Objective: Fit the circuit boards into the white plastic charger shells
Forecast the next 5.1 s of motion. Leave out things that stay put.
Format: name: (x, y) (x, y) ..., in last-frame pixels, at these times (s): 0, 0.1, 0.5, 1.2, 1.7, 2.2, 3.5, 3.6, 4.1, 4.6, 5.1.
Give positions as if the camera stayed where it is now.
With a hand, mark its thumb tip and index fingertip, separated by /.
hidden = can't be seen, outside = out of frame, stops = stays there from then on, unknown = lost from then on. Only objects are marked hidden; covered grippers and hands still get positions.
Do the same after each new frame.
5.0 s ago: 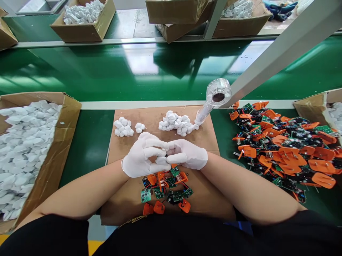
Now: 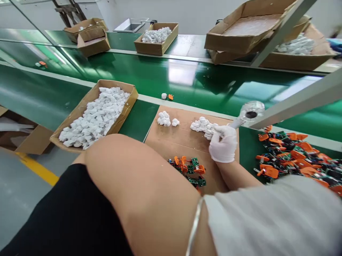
green circuit board with orange plug cap: (193, 163) (193, 163) (193, 163) (193, 163) (193, 163) (193, 163) (197, 152) (195, 146) (194, 136) (189, 131) (189, 132)
small white plastic piece: (175, 122) (175, 122) (180, 124) (190, 129) (193, 131) (195, 135) (201, 136) (202, 136) (203, 137) (199, 138) (200, 135)

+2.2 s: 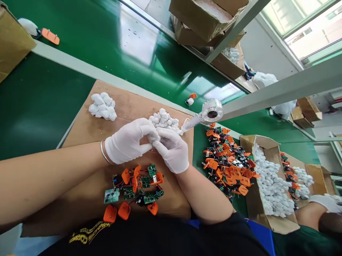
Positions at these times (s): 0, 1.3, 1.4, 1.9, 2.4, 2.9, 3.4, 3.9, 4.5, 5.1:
green circuit board with orange plug cap: (152, 170) (156, 161) (154, 155) (152, 142) (147, 135) (147, 136) (147, 139) (149, 136) (152, 140) (155, 147)
left hand: (154, 141)/(156, 139) (154, 162)/(165, 162) (155, 157)/(167, 152) (158, 145)/(158, 136) (156, 134)/(154, 127) (156, 136)/(152, 130) (156, 138)/(154, 133) (157, 140)/(154, 128) (158, 145)/(159, 130) (158, 151)/(162, 139)
right hand: (155, 143)/(157, 132) (176, 131)/(173, 123) (180, 130)/(173, 120) (175, 132)/(171, 126) (169, 143)/(166, 130) (171, 144)/(167, 131) (169, 149)/(172, 136) (169, 139)/(166, 132) (166, 143)/(166, 133) (163, 148)/(163, 142)

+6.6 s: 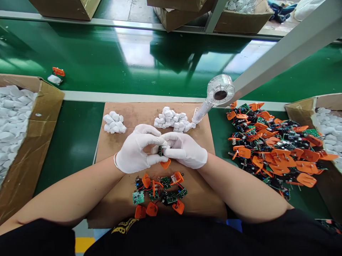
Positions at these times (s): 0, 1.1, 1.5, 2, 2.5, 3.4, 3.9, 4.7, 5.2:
green circuit board with orange plug cap: (162, 153) (162, 152) (162, 153) (162, 159) (159, 153) (164, 154) (163, 159) (166, 160) (165, 153)
small white plastic piece: (166, 151) (165, 149) (166, 152) (165, 157) (164, 155) (163, 160) (162, 154) (159, 163) (159, 154)
left hand: (168, 160)/(164, 144) (168, 155)/(167, 141) (168, 155)/(168, 147) (170, 158)/(163, 156) (167, 157)/(166, 150) (170, 157)/(165, 150) (166, 155)/(168, 149) (173, 172)/(173, 155) (171, 172)/(176, 144)
right hand: (164, 154)/(158, 144) (167, 149)/(162, 143) (164, 157)/(159, 147) (167, 161)/(157, 146) (163, 162)/(163, 156) (160, 169)/(165, 158) (169, 154)/(158, 148) (168, 169)/(164, 156) (166, 163)/(161, 154)

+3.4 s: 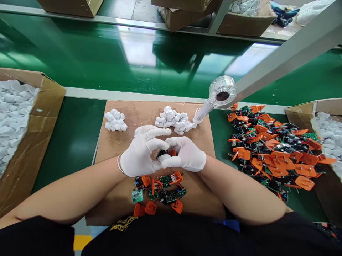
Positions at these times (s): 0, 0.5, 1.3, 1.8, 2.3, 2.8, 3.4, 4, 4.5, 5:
green circuit board with orange plug cap: (165, 153) (164, 157) (168, 159) (168, 152) (168, 148) (170, 152) (172, 156) (171, 158) (167, 157) (170, 159)
small white plastic piece: (164, 159) (164, 153) (164, 161) (164, 152) (165, 151) (166, 150) (168, 154) (164, 157) (163, 161) hidden
left hand: (170, 156)/(166, 149) (167, 154)/(169, 147) (173, 171)/(174, 154) (172, 171)/(178, 143) (164, 148)/(179, 136) (168, 158)/(175, 134) (166, 163)/(173, 136) (171, 166)/(173, 150) (172, 167)/(168, 157) (172, 167)/(165, 163)
right hand: (161, 167)/(166, 156) (170, 153)/(159, 146) (169, 168)/(165, 155) (167, 162)/(162, 153) (165, 156)/(163, 140) (168, 156)/(160, 146) (172, 158)/(166, 156) (169, 153)/(164, 158) (163, 167)/(165, 166) (155, 171)/(167, 166)

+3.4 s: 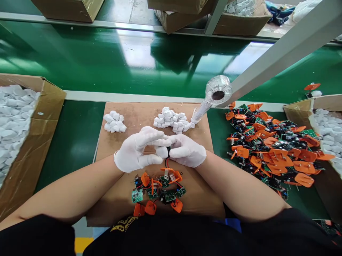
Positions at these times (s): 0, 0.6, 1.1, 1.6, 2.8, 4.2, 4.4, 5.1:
green circuit board with orange plug cap: (168, 155) (167, 157) (163, 156) (165, 157) (160, 156) (131, 83) (39, 71) (39, 71)
small white plastic piece: (162, 152) (159, 156) (159, 159) hidden (157, 149) hidden (25, 68) (25, 68)
small white plastic piece: hidden hidden hidden hidden hidden (144, 132) (146, 133) (157, 136)
left hand: (163, 162)/(169, 135) (169, 165)/(170, 150) (170, 166)/(166, 156) (170, 166)/(163, 162) (169, 157)/(172, 143) (138, 84)/(132, 80) (144, 127)/(141, 120) (158, 141)/(157, 134)
right hand: (169, 157)/(164, 155) (166, 152)/(162, 157) (161, 166)/(164, 165) (153, 171)/(165, 166) (165, 150)/(159, 152) (163, 143)/(156, 144) (166, 140)/(161, 142) (163, 142)/(158, 131)

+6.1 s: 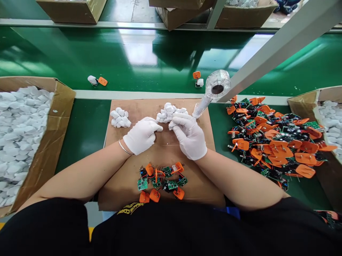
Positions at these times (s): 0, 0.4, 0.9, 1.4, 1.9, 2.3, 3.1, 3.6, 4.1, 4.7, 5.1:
green circuit board with orange plug cap: (172, 170) (172, 171) (168, 156) (165, 144) (159, 142) stops
small white plastic piece: (172, 126) (170, 127) (170, 135) (170, 132) (169, 129) (170, 128) (169, 131) (168, 137) (168, 137) (168, 133) (164, 132)
left hand: (155, 132)/(162, 131) (173, 181)/(170, 167) (167, 162)/(168, 157) (167, 148)/(162, 136) (160, 146)/(158, 137) (159, 142)/(157, 133) (158, 142)/(158, 133) (160, 144)/(160, 134) (161, 145)/(159, 131) stops
right hand: (175, 127)/(173, 120) (171, 126)/(175, 119) (171, 127)/(166, 123) (171, 128)/(171, 123) (165, 135)/(167, 122) (167, 134)/(165, 122) (165, 136)/(166, 128) (166, 133)/(165, 127) (168, 134)/(164, 126) (169, 136)/(164, 125) (169, 137)/(165, 128)

